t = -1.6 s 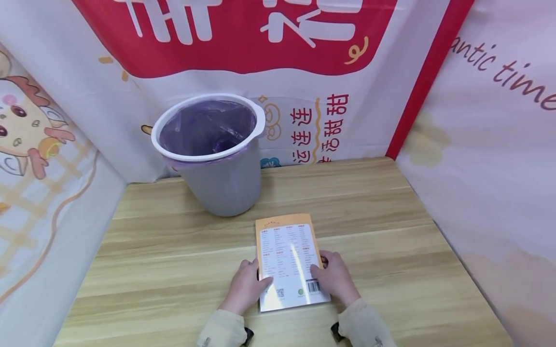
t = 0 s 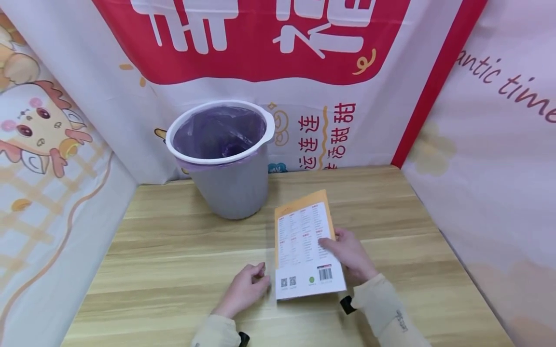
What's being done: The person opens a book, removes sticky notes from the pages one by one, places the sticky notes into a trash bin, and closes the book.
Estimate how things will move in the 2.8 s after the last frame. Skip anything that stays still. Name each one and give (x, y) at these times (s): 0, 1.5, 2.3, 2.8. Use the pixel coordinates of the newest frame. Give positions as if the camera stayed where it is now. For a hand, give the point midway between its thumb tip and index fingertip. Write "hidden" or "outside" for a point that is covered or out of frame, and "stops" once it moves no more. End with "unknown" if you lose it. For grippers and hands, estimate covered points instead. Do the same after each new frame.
paperback book with orange and white cover: (306, 245) (315, 239) (301, 250) (301, 250)
left hand: (262, 268) (232, 257) stops
right hand: (314, 235) (302, 237) (271, 256) (271, 256)

